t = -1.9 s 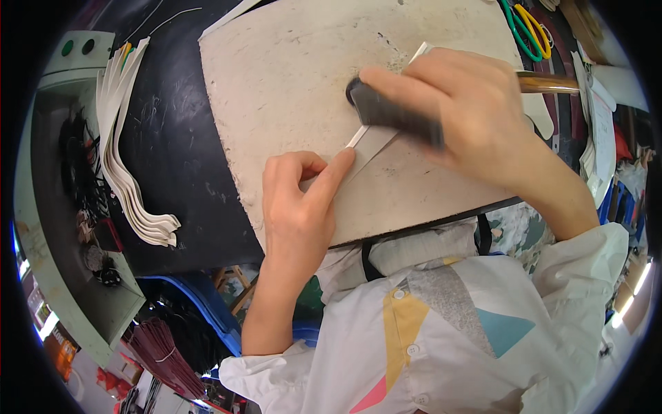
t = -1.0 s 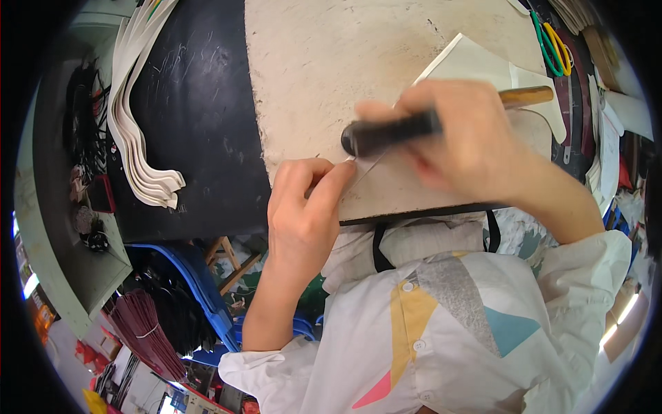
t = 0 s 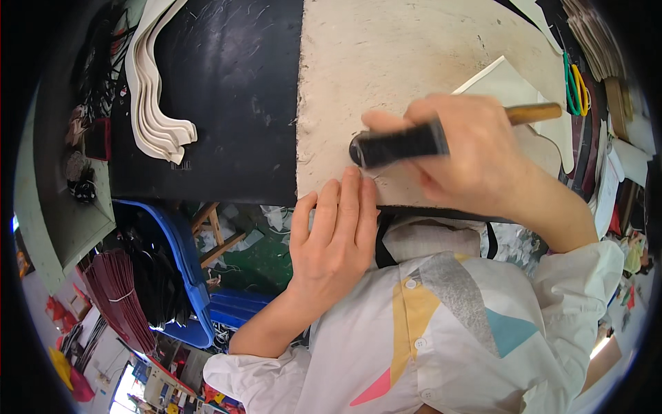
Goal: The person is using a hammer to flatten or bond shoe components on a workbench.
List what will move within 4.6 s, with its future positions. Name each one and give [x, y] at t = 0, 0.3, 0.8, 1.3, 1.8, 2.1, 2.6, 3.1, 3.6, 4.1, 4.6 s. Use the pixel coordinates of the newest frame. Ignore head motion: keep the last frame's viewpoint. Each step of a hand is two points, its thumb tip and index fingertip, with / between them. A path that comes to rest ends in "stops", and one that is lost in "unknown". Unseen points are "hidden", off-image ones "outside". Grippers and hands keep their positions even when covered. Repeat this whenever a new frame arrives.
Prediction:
hammer with black head and wooden handle: [405, 143] [406, 139] [436, 137] [500, 62] [558, 106] [584, 117] [561, 107] [554, 107] [552, 123] [566, 79] [555, 82]
cream shoe upper piece with folded edges: [496, 85] [499, 80] [493, 86] [451, 108] [60, 171] [390, 102] [415, 88] [405, 87] [400, 97] [437, 84] [423, 92]
left hand: [366, 210]/[360, 184] [378, 195]/[369, 178] [373, 206]/[370, 194] [361, 171]/[361, 157] unknown
right hand: [409, 151]/[371, 115] [411, 142]/[374, 114] [388, 173]/[362, 134] [472, 79]/[468, 48] [546, 114]/[549, 94] [569, 117]/[575, 94] [552, 117]/[552, 89] [550, 112]/[547, 79] [542, 115]/[540, 84] [555, 86]/[556, 62] [549, 93]/[547, 64]

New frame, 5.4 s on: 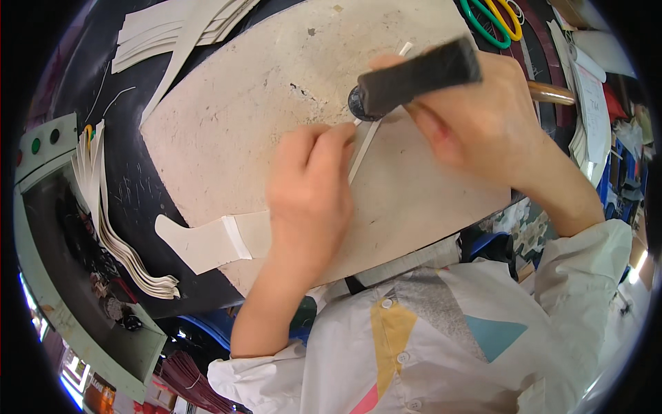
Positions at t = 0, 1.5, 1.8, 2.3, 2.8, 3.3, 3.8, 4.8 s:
hammer with black head and wooden handle: [419, 79] [386, 155] [383, 173] [372, 210] [457, 58] [452, 96] [429, 159] [358, 179]
cream shoe upper piece with folded edges: [259, 232] [255, 264] [325, 249] [324, 249] [378, 174] [378, 165] [359, 187] [342, 206]
left hand: [345, 161]/[343, 132] [319, 218]/[321, 195] [316, 220]/[316, 193] [308, 250]/[307, 219] [342, 171]/[358, 146] [325, 183]/[350, 150] [309, 197]/[331, 168] [305, 207]/[298, 192]
right hand: [429, 98]/[380, 73] [397, 163]/[347, 132] [388, 180]/[340, 155] [375, 207]/[325, 189] [413, 88]/[399, 75] [431, 110]/[394, 86] [419, 149]/[366, 118] [376, 181]/[318, 156]

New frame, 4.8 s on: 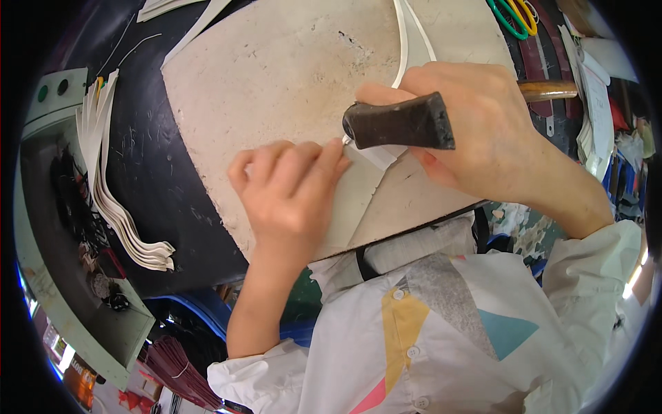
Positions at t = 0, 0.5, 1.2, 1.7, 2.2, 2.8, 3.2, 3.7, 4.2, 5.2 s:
hammer with black head and wooden handle: [403, 123] [415, 150] [426, 79] [422, 79] [427, 86] [448, 87] [423, 107] [472, 54] [455, 69] [406, 137]
cream shoe upper piece with folded edges: [376, 160] [365, 181] [339, 160] [333, 155] [338, 159] [346, 166] [372, 151] [425, 90] [419, 99] [423, 75]
left hand: [335, 161]/[332, 140] [328, 191]/[329, 160] [319, 164]/[313, 153] [312, 160]/[303, 153] [313, 161]/[308, 156] [316, 171]/[316, 157] [333, 163]/[333, 147] [375, 116]/[389, 94] [358, 147]/[376, 117] [313, 183]/[334, 157]
right hand: [418, 130]/[367, 93] [396, 139]/[352, 110] [346, 99]/[333, 73] [336, 101]/[329, 80] [351, 111]/[341, 89] [373, 108]/[361, 92] [406, 116]/[400, 93] [468, 61]/[446, 18] [463, 87]/[423, 33] [416, 151]/[369, 99]

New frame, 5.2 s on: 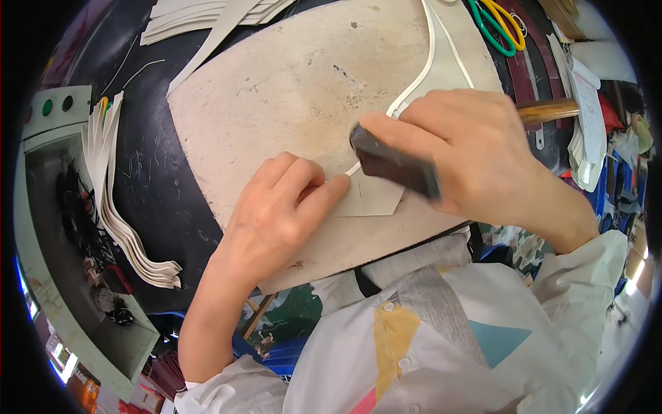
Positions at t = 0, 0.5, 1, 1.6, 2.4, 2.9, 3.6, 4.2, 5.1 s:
hammer with black head and wooden handle: [399, 166] [375, 184] [356, 194] [350, 183] [345, 193] [345, 192] [345, 190] [401, 106] [349, 141]
cream shoe upper piece with folded edges: [416, 103] [352, 204] [335, 210] [347, 207] [351, 211] [351, 210] [355, 207] [392, 184] [382, 211]
left hand: [315, 207]/[334, 183] [297, 213]/[312, 190] [300, 208]/[302, 188] [303, 205]/[294, 192] [305, 204]/[292, 211] [317, 210]/[302, 205] [316, 215]/[304, 209] [303, 165]/[301, 163] [310, 178]/[297, 167]
right hand: [410, 177]/[365, 132] [394, 185]/[344, 143] [378, 198]/[329, 163] [370, 192]/[311, 161] [372, 191]/[309, 166] [367, 196]/[305, 169] [359, 198]/[302, 175] [410, 133]/[357, 113] [371, 151]/[309, 130]

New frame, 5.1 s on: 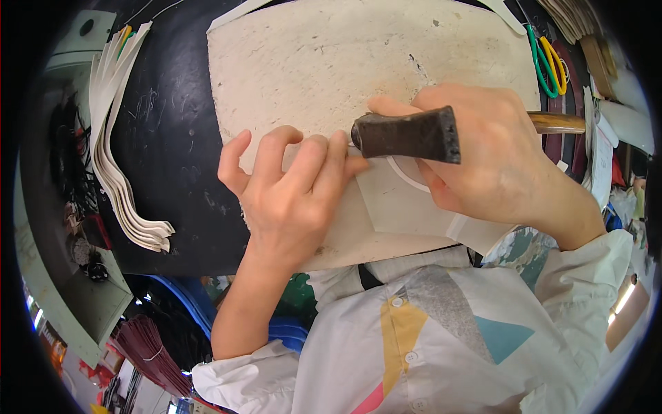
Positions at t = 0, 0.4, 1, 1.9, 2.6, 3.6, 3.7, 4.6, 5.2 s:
hammer with black head and wooden handle: [412, 136] [403, 149] [433, 177] [401, 156] [411, 169] [410, 176] [401, 170] [443, 60] [446, 97]
cream shoe upper piece with folded edges: [419, 212] [415, 212] [420, 217] [423, 213] [428, 216] [432, 216] [429, 215] [401, 206] [403, 208]
left hand: [348, 162]/[340, 148] [349, 167]/[345, 160] [355, 169]/[347, 164] [353, 174]/[351, 168] [357, 179]/[351, 172] [361, 189]/[352, 185] [362, 190]/[351, 182] [360, 126]/[369, 106] [349, 146]/[356, 129]
right hand: [426, 152]/[378, 112] [413, 162]/[374, 114] [414, 156]/[369, 115] [417, 162]/[361, 122] [415, 165]/[369, 120] [410, 174]/[373, 137] [408, 164]/[368, 130] [450, 74]/[411, 30] [436, 105]/[383, 64]

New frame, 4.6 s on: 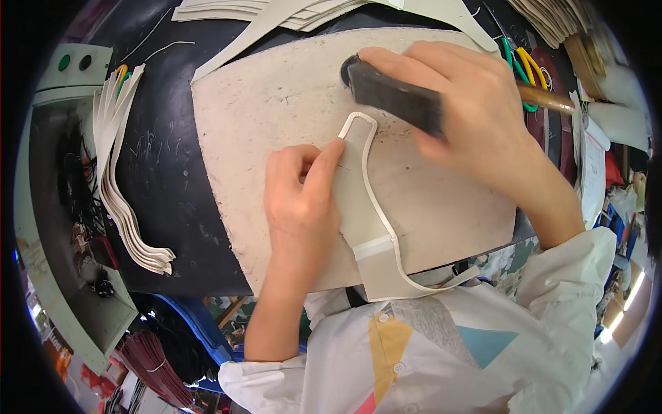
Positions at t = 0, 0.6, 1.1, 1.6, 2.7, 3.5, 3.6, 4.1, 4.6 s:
hammer with black head and wooden handle: [399, 97] [399, 136] [394, 158] [381, 160] [437, 101] [593, 112] [540, 111] [478, 107] [493, 93]
cream shoe upper piece with folded edges: [370, 236] [373, 237] [375, 237] [377, 232] [108, 174] stops
flat cream shoe upper piece: [295, 6] [295, 6] [295, 6] [295, 6] outside [457, 157] [457, 151] [447, 153] [450, 140]
left hand: [330, 164]/[335, 146] [321, 183]/[325, 168] [318, 213]/[319, 184] [328, 242]/[328, 208] outside [418, 128]/[404, 113] [416, 123]/[407, 106] [402, 142]/[422, 123] [385, 145]/[415, 120]
right hand: [410, 108]/[363, 73] [394, 143]/[335, 114] [393, 168]/[325, 131] [365, 168]/[294, 147] [423, 110]/[408, 75] [568, 110]/[574, 93] [522, 119]/[524, 97] [482, 123]/[462, 90] [490, 103]/[474, 69]

